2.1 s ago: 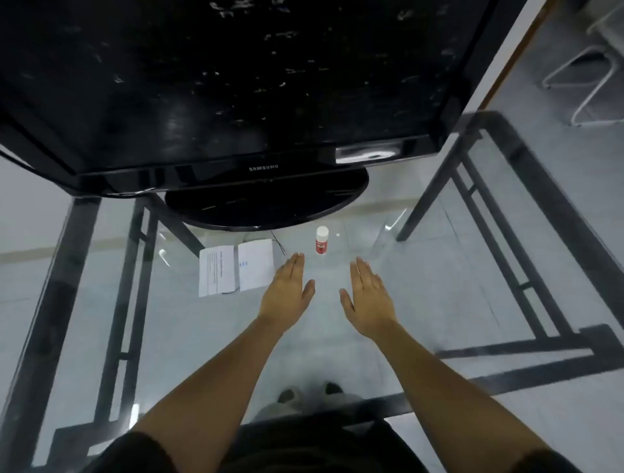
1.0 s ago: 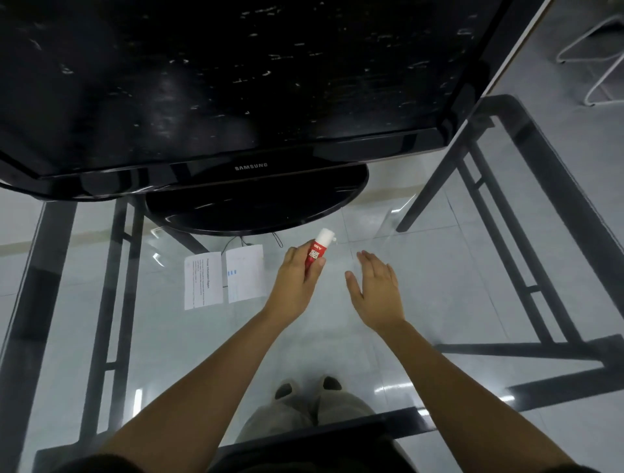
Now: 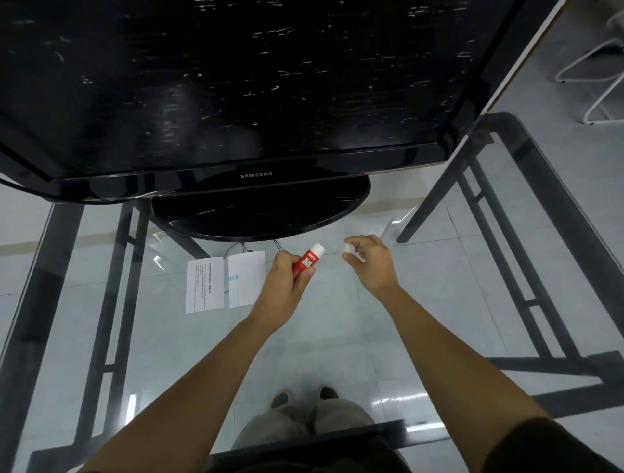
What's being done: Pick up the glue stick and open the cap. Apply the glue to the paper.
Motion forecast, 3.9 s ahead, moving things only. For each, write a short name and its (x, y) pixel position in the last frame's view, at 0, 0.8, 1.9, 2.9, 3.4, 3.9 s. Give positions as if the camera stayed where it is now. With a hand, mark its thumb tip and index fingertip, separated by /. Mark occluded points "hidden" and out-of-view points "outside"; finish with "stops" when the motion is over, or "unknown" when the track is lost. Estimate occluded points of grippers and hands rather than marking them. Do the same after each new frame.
red glue stick: (306, 261) (298, 255) (301, 258) (295, 247) stops
left hand: (311, 267)/(301, 262) (302, 262)/(292, 256) (299, 269)/(293, 257) (269, 256)/(278, 250) (278, 267)/(275, 254) (282, 260)/(274, 247)
right hand: (344, 254)/(347, 240) (337, 251)/(341, 227) (309, 247)/(306, 256) (305, 234)/(298, 233) (301, 233)/(297, 231) (305, 231)/(300, 227)

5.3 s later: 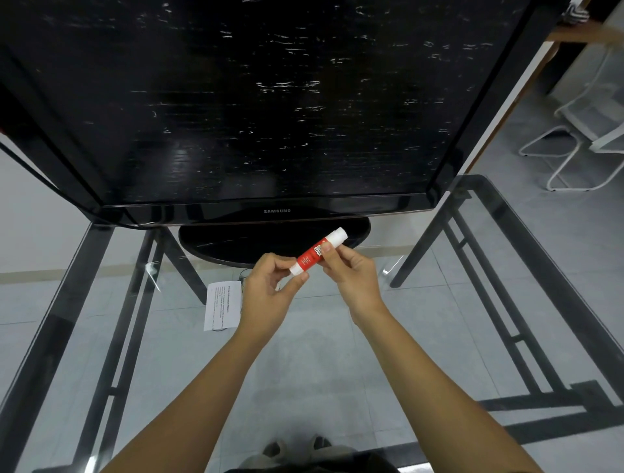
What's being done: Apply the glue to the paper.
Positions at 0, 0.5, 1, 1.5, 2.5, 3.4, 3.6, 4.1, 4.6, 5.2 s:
red glue stick: (316, 254) (307, 254) (264, 249) (225, 279) (256, 306) (279, 329) (271, 317) (282, 321) (286, 322) (280, 295)
paper slip with blue marks: (254, 293) (254, 293) (254, 293) (255, 299) (292, 315) stops
left hand: (305, 273)/(299, 264) (299, 272)/(292, 260) (256, 271)/(248, 263) (218, 298)/(209, 295) (236, 301)/(240, 296) (287, 338)/(282, 323) (280, 325)/(274, 312) (290, 331)/(286, 317) (294, 333)/(289, 318) (289, 306)/(283, 293)
right hand: (322, 244)/(318, 243) (314, 246)/(310, 243) (297, 271)/(300, 260) (278, 320)/(266, 294) (303, 339)/(302, 319) stops

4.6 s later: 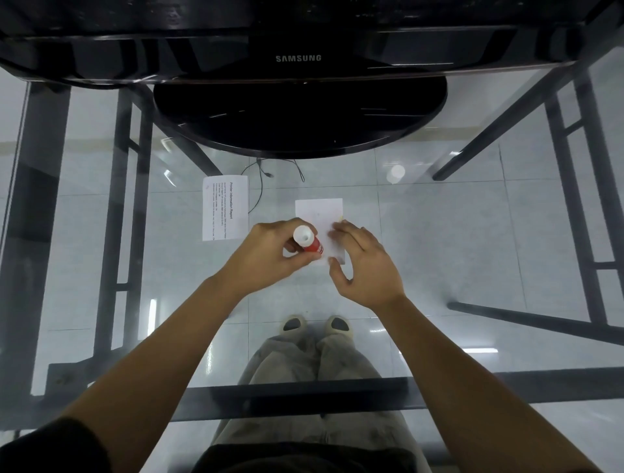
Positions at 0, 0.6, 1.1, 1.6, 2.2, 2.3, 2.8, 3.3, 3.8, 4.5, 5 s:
red glue stick: (309, 241) (302, 202) (302, 195) (321, 204) (328, 196) (332, 202) (325, 181) (314, 216) (316, 217) (309, 232) (322, 218)
left hand: (319, 256)/(313, 235) (314, 218)/(306, 199) (316, 211)/(308, 191) (331, 218)/(325, 202) (336, 209)/(331, 191) (338, 211)/(333, 194) (335, 192)/(328, 176) (323, 227)/(316, 212) (322, 228)/(316, 211) (318, 243)/(312, 227) (333, 230)/(328, 216)
right hand: (327, 261)/(331, 231) (328, 261)/(333, 233) (327, 261)/(332, 233) (329, 261)/(334, 235) (328, 261)/(333, 236) (328, 261)/(333, 236) (329, 259)/(333, 236) (330, 261)/(335, 233) (344, 296)/(340, 263) stops

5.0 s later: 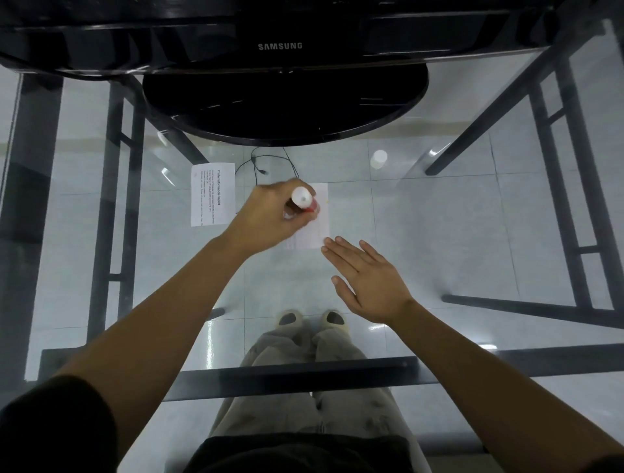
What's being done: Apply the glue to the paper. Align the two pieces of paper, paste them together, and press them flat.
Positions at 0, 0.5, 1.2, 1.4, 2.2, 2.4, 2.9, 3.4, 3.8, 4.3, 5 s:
red glue stick: (305, 200) (320, 206) (314, 186) (311, 224) (288, 204) (292, 233) (268, 214) (352, 144) (363, 141) stops
paper slip with blue marks: (312, 222) (312, 222) (312, 222) (312, 222) (312, 222) (312, 222) (312, 222) (312, 222) (312, 222) (312, 222) (300, 214)
paper slip with black text: (213, 194) (213, 194) (213, 194) (213, 194) (213, 194) (213, 194) (213, 194) (213, 194) (213, 194) (213, 194) (247, 213)
left hand: (316, 212)/(311, 199) (325, 214)/(321, 199) (324, 199)/(319, 183) (318, 236)/(317, 220) (300, 215)/(295, 203) (302, 245)/(299, 229) (265, 214)/(261, 214) (355, 162)/(349, 137) (365, 152)/(359, 135) (323, 165)/(317, 128) (241, 252)/(240, 236)
right hand: (333, 275)/(326, 245) (332, 275)/(325, 246) (333, 276)/(326, 246) (332, 276)/(326, 246) (334, 276)/(327, 245) (333, 276)/(327, 246) (325, 261)/(323, 242) (372, 215)/(394, 184) (368, 215)/(392, 184) (368, 217)/(392, 185) (301, 232)/(336, 210)

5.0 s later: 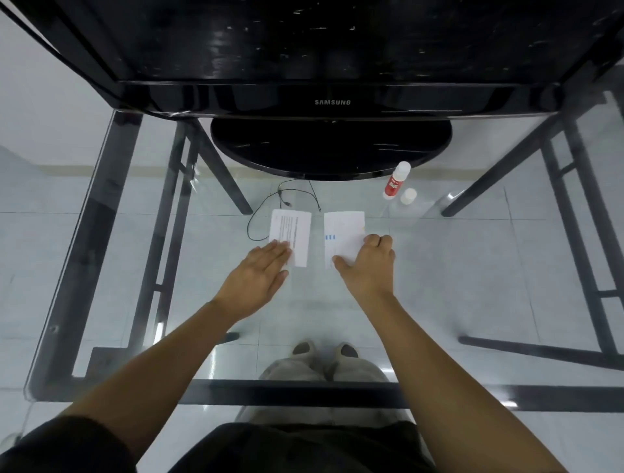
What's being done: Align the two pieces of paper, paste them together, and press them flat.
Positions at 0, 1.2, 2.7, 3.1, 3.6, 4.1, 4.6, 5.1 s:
paper slip with blue marks: (344, 237) (387, 230) (346, 245) (343, 238) (340, 235) (339, 236) stops
paper slip with black text: (291, 235) (337, 241) (338, 214) hidden hidden hidden hidden hidden
left hand: (286, 268)/(282, 256) (324, 262)/(327, 241) (326, 234)/(324, 224) (322, 230)/(320, 218) (318, 230)/(314, 219) (320, 230)/(315, 220) (320, 232)/(315, 219) (315, 239)/(321, 217)
right hand: (337, 255)/(369, 238) (381, 254)/(383, 249) (357, 240)/(360, 223) (354, 235)/(360, 219) (350, 233)/(355, 217) (349, 234)/(354, 218) (349, 236)/(352, 219) (347, 244)/(344, 218)

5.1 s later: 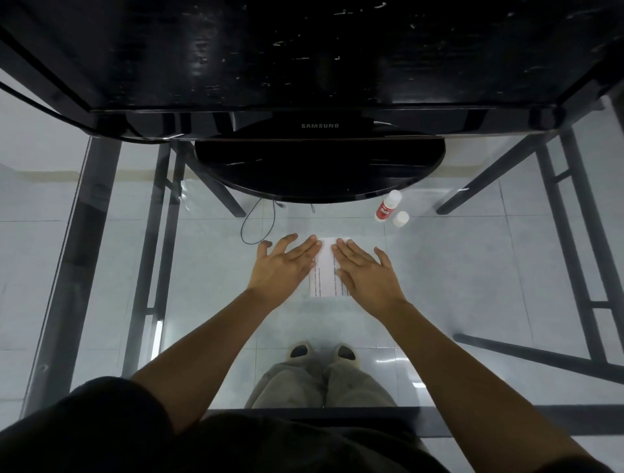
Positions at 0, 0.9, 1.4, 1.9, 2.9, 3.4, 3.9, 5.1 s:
left hand: (306, 265)/(312, 242) (306, 295)/(318, 272) (316, 289)/(320, 261) (311, 315)/(321, 280) (316, 277)/(309, 246) stops
right hand: (339, 270)/(336, 242) (336, 276)/(337, 242) (336, 275)/(337, 242) (336, 275)/(337, 242) (348, 315)/(344, 279) (345, 321)/(340, 284) (346, 293)/(339, 262) (336, 272)/(347, 239)

